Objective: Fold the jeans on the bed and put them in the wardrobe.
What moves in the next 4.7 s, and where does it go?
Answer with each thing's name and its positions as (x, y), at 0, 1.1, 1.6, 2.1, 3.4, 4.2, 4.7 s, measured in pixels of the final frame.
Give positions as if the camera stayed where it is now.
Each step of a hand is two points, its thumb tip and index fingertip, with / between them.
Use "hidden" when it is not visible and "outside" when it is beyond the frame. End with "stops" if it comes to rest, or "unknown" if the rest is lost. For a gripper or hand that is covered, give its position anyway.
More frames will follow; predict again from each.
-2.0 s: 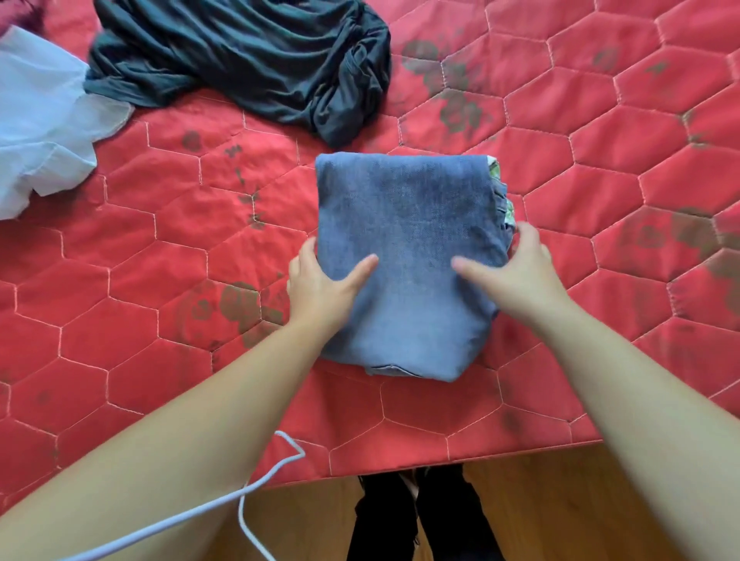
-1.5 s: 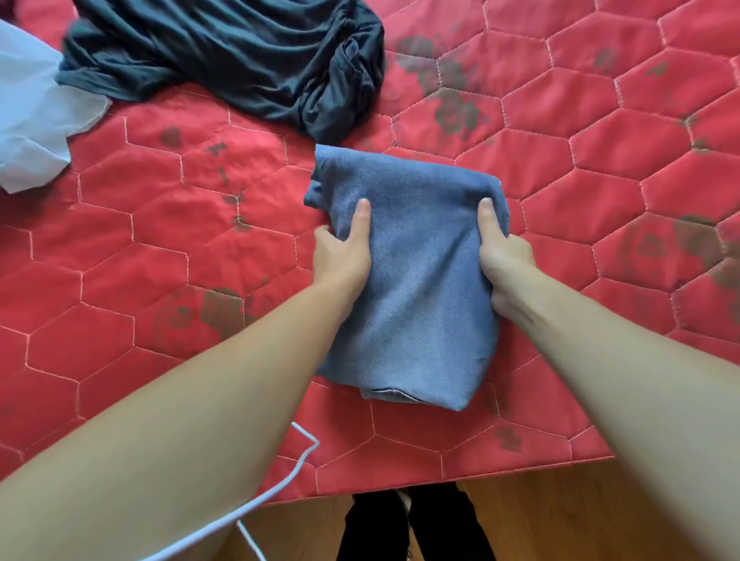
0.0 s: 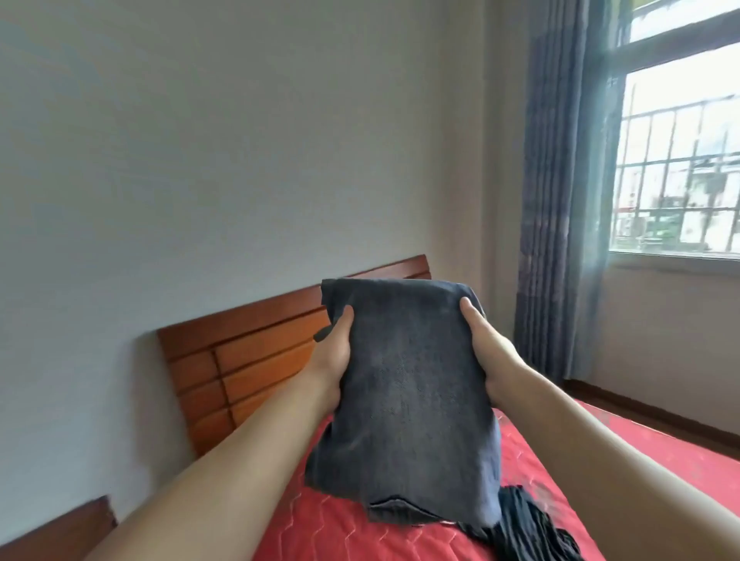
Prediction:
folded blue jeans: (409, 399) outside outside outside outside outside outside
left hand: (355, 301)/(370, 329) outside outside outside outside unknown
right hand: (455, 296)/(451, 328) outside outside outside outside outside outside

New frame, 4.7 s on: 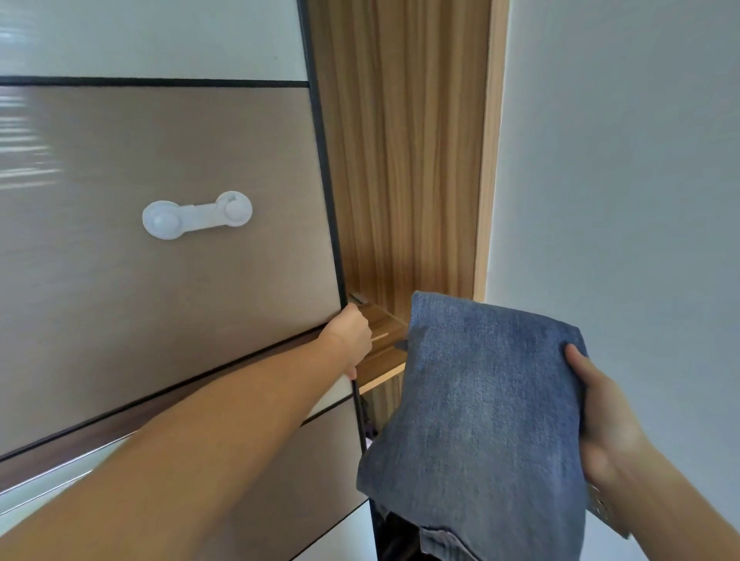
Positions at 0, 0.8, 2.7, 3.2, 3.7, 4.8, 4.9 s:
folded blue jeans: (486, 428) (337, 427) (287, 366) (276, 364) (255, 326) (243, 324) (243, 324)
sliding wardrobe door: (162, 283) outside outside hidden hidden hidden hidden
left hand: (357, 369)/(342, 339) (238, 433)/(223, 396) (239, 329)/(244, 341) (300, 403)/(289, 354) (278, 363)/(264, 340) (302, 317)/(302, 305) (322, 315)/(325, 298)
right hand: (560, 345)/(523, 350) (406, 327)/(382, 340) (301, 337)/(305, 346) (306, 397)/(301, 352) (271, 341)/(279, 326) (347, 314)/(354, 293) (371, 319)/(383, 295)

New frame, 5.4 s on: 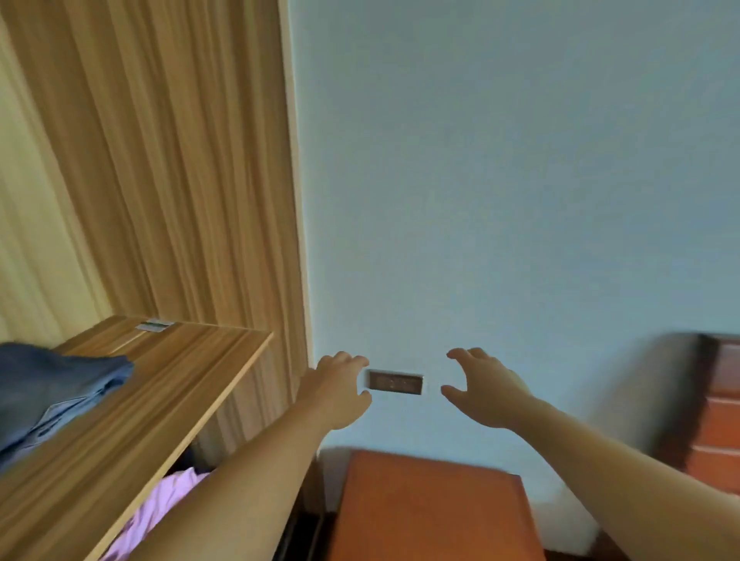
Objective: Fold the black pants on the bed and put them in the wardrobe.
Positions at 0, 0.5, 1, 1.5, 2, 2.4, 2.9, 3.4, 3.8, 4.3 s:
left hand: (368, 386)/(366, 357) outside unknown
right hand: (439, 382)/(446, 349) outside unknown

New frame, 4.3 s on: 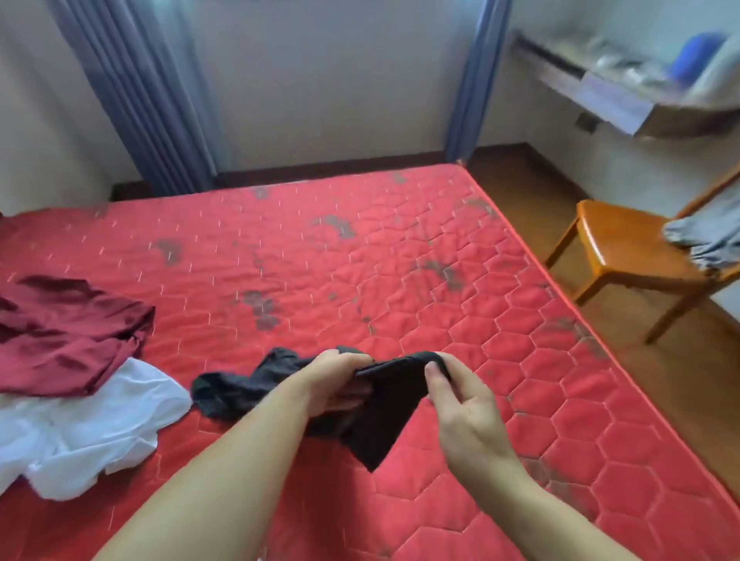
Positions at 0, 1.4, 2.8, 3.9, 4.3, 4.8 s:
black garment with small white logo: (364, 411) outside outside (662, 454) (654, 430) (647, 422)

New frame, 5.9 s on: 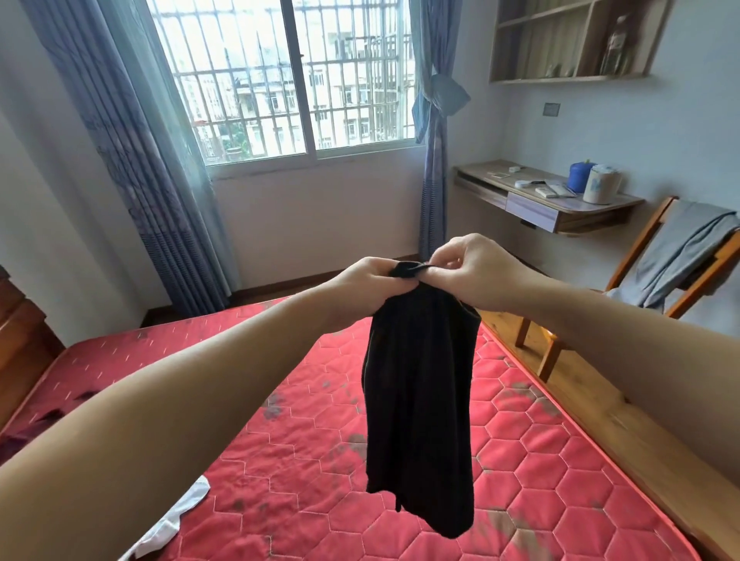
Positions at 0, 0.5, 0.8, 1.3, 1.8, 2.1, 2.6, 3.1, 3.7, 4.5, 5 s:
black garment with small white logo: (421, 399) (397, 422) (395, 416) (391, 385) (389, 399) (359, 428) (314, 293) (362, 373) (382, 452) (387, 440) (387, 440)
left hand: (415, 281)/(429, 281) (371, 292)/(385, 296) (365, 291)/(377, 294) (353, 288)/(366, 286) (299, 341)/(305, 332) (285, 349)/(295, 359) (251, 213)/(270, 211) (318, 399)/(328, 400) outside/(373, 548) (318, 461)/(303, 463) (301, 454)/(298, 450)
right hand: (415, 271)/(423, 287) (448, 343)/(448, 336) (439, 331)/(436, 323) (419, 267)/(406, 273) (376, 275)/(368, 279) (386, 325)/(383, 332) (345, 193)/(344, 204) (387, 389)/(390, 391) outside/(425, 557) (356, 504)/(352, 511) (308, 435)/(320, 433)

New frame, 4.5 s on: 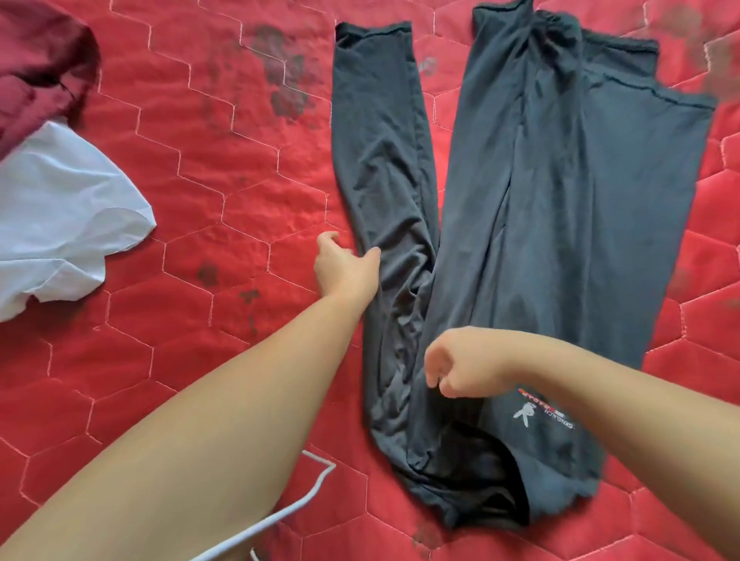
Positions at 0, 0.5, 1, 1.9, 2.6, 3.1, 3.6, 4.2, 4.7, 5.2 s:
black garment with small white logo: (526, 260) (526, 260) (493, 273) (559, 244) (548, 264) (546, 236) (548, 215) (563, 225) (556, 244) (550, 298)
left hand: (375, 247)/(342, 237) (341, 220)/(336, 208) (330, 231)/(332, 204) (326, 224)/(325, 199) (491, 232)/(465, 246) (458, 226)/(437, 236) (460, 218)/(436, 235) (475, 204)/(441, 234) (470, 216)/(443, 237) (463, 319)/(439, 302)
right hand: (441, 378)/(428, 383) (363, 184)/(391, 188) (358, 94)/(364, 89) outside (564, 80)/(546, 105) (515, 36)/(510, 36) (496, 38)/(503, 28) outside (637, 50)/(643, 51) (487, 345)/(510, 375)

